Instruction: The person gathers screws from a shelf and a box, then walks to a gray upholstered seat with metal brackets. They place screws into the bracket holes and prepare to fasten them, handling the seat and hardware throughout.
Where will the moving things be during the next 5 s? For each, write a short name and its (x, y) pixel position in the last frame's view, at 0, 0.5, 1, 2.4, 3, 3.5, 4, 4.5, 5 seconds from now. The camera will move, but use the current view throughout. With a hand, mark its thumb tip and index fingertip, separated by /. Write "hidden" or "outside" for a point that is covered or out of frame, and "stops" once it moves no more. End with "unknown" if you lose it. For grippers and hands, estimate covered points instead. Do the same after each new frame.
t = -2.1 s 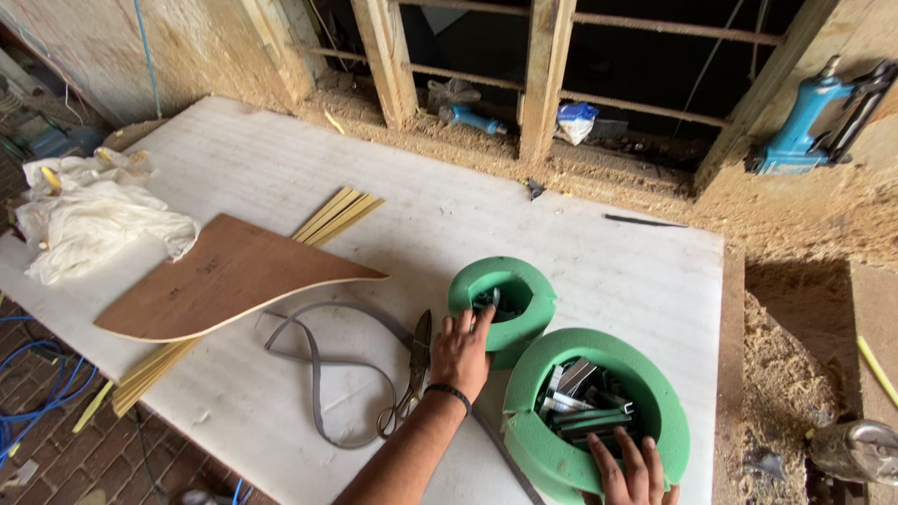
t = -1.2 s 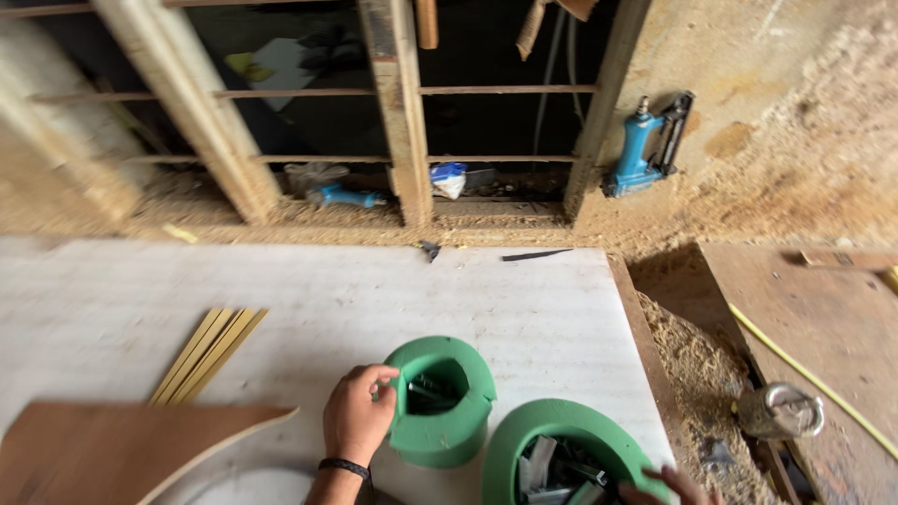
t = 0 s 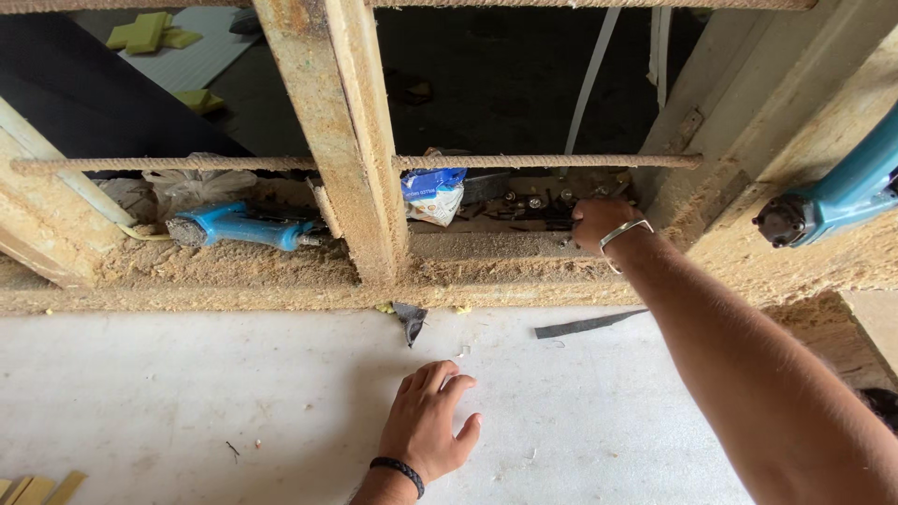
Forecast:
small bunch of black screws: hidden (572, 253) (542, 422) stops
handful of black screws: hidden hidden hidden hidden (590, 249) (558, 370) (537, 416) (501, 371) (499, 373)
left hand: (474, 418)/(469, 385) (470, 412)/(467, 382) (470, 413)/(466, 385) (505, 388)/(503, 381) (501, 388)/(502, 379) (500, 387)/(503, 377) (486, 382)/(504, 364) (489, 374)/(496, 366) (491, 369)/(489, 371)
right hand: (584, 233)/(577, 215) (585, 245)/(581, 243) (558, 386)/(547, 379) (597, 229)/(599, 202) (587, 265)/(584, 243) (565, 380)/(569, 371) (573, 406)/(557, 393) (566, 410)/(542, 392) (552, 400)/(544, 393)

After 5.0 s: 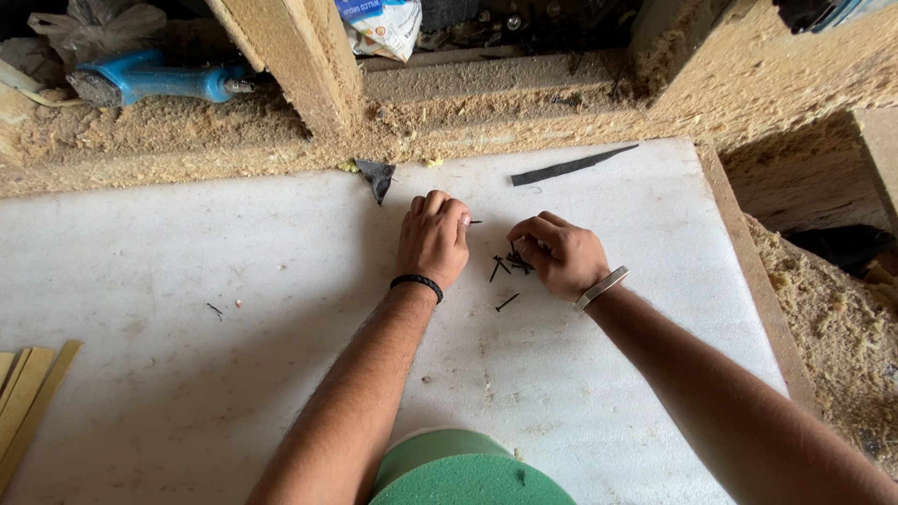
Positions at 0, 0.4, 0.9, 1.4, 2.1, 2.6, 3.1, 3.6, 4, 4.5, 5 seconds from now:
handful of black screws: (471, 222) (476, 234) (469, 226) hidden hidden (440, 215) (441, 213) (440, 208) (412, 213) hidden hidden
left hand: (463, 218)/(461, 220) (484, 214)/(460, 229) (489, 229)/(471, 223) (476, 227)/(473, 214) (458, 234)/(468, 228) (449, 210)/(451, 203) (449, 207)/(449, 200) (444, 205)/(446, 197) (398, 196)/(419, 191) (406, 179)/(412, 210) (415, 206)/(422, 223)
right hand: (522, 242)/(515, 236) (523, 244)/(518, 233) (521, 247)/(517, 232) (523, 247)/(520, 233) (522, 243)/(519, 235) (505, 56)/(534, 65) (502, 53)/(500, 47) (493, 57)/(513, 46) (430, 195)/(436, 193) (501, 270)/(501, 256) (533, 301)/(532, 285)

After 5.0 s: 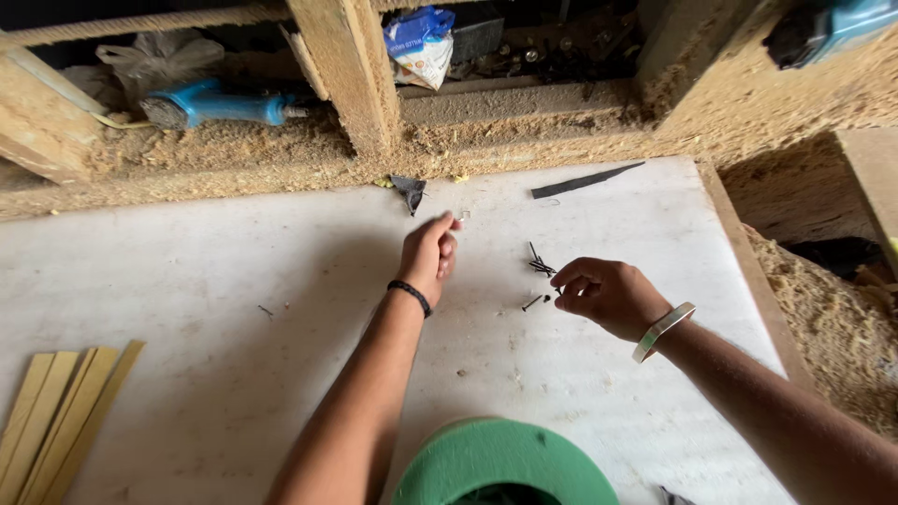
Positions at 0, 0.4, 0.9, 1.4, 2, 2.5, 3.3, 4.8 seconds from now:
left hand: (448, 219)/(454, 234) (405, 395)/(419, 405) outside outside outside unknown
right hand: (560, 303)/(558, 289) (652, 462)/(632, 417) outside outside outside outside outside unknown

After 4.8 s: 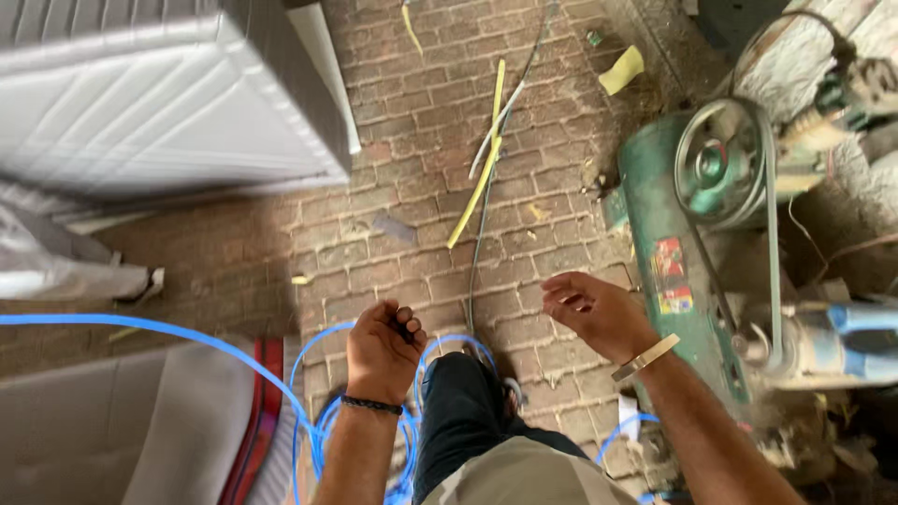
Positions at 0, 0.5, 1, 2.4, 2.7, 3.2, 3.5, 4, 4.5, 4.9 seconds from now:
handful of black screws: (401, 328) (434, 69) hidden hidden outside outside outside outside outside outside
left hand: (381, 304)/(393, 308) (430, 59)/(440, 47) outside outside outside outside outside outside outside outside
right hand: (549, 308)/(546, 288) (560, 75)/(563, 72) outside outside outside outside outside outside outside outside

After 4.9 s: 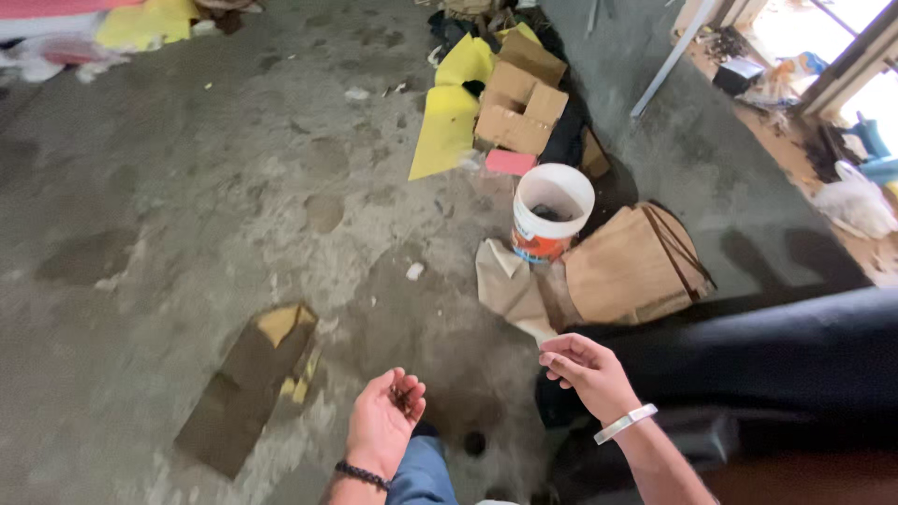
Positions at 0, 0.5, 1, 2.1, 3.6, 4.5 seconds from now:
handful of black screws: (403, 398) (402, 154) (465, 90) hidden hidden hidden
brown cardboard box with folded flaps: (521, 98) (521, 98) (521, 98) (423, 40) hidden hidden
pink block: (509, 163) (509, 163) (509, 163) (518, 136) (534, 103) (534, 103)
left hand: (386, 377)/(397, 377) (397, 137)/(403, 144) (471, 82)/(472, 88) (446, 104)/(440, 106) (553, 179)/(550, 180) (561, 180)/(562, 183)
right hand: (549, 357)/(541, 348) (522, 187)/(523, 189) (522, 132)/(526, 137) (514, 141)/(523, 151) (557, 196)/(558, 205) (566, 187)/(570, 193)

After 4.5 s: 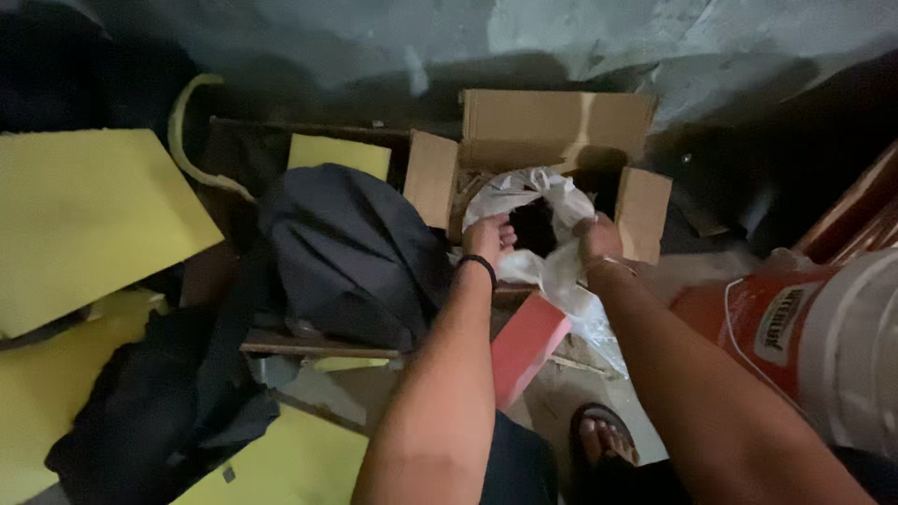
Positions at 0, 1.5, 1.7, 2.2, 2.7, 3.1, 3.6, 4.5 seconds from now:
white plastic bag: (533, 227) (542, 219) (518, 219) (541, 211) (546, 179) (575, 140) (631, 204) (686, 194)
clump of black screws: (532, 227) hidden hidden hidden hidden hidden (496, 207) (513, 207)
left hand: (502, 215)/(509, 214) (534, 197)/(548, 206) (515, 196)/(537, 204) (516, 188)/(512, 207) (508, 194)/(507, 206) (505, 203)/(492, 198) (482, 228)/(477, 226) (544, 237)/(540, 222)
right hand: (576, 226)/(576, 217) (545, 172)/(535, 168) (528, 193)/(517, 185) (559, 230)/(571, 230) (610, 109)/(608, 99) (693, 33)/(678, 24) (733, 123)/(732, 136) (807, 129)/(794, 142)

